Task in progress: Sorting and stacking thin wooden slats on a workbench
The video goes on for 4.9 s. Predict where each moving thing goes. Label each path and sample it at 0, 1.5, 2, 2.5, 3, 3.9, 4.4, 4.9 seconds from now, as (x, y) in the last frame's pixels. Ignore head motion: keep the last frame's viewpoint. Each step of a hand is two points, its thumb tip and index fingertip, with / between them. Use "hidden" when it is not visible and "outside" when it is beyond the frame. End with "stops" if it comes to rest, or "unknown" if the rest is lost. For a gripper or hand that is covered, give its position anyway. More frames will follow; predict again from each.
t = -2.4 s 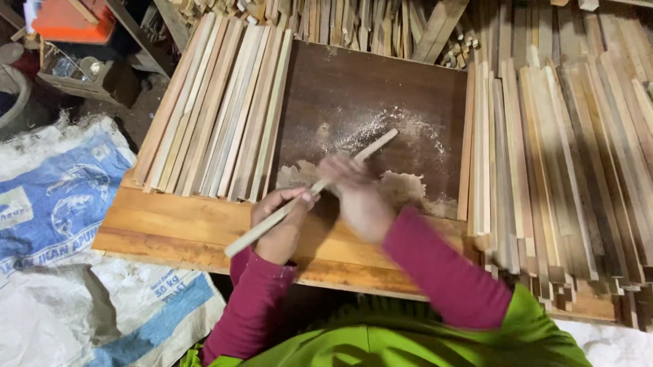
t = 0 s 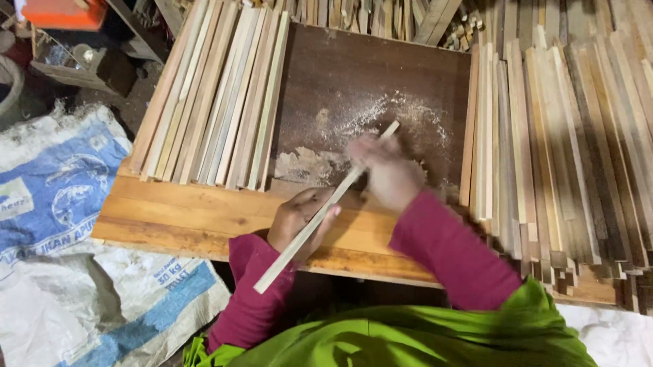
thin pale wooden slat: (331, 205) (349, 187) (314, 184) (322, 181) (328, 184) (321, 183) (327, 190) (331, 188)
left hand: (336, 208)/(337, 197) (322, 212)/(337, 197) (301, 188)/(313, 188) (307, 186)/(310, 185) (318, 193)/(310, 192) (317, 194)/(308, 191) (325, 201)/(314, 196) (325, 205)/(323, 203)
right hand: (376, 159)/(360, 149) (385, 163)/(364, 146) (378, 153)/(363, 132) (380, 147)/(366, 129) (390, 143)/(378, 130) (388, 145)/(375, 125) (385, 150)/(371, 133) (405, 145)/(384, 119)

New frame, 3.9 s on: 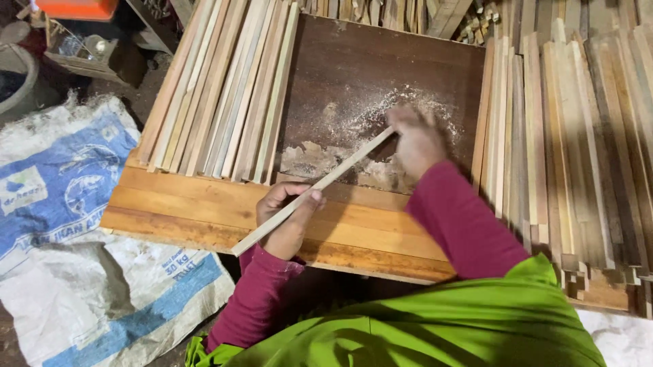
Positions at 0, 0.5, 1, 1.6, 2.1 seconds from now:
thin pale wooden slat: (326, 179) (332, 186) (336, 185) (331, 179) (314, 173)
left hand: (322, 191)/(313, 188) (330, 199)/(319, 193) (330, 203)/(327, 200) (314, 182)/(327, 199) (311, 189)/(312, 181)
right hand: (395, 142)/(383, 121) (393, 147)/(378, 129) (413, 142)/(393, 115) (396, 139)/(381, 126) (400, 149)/(377, 125)

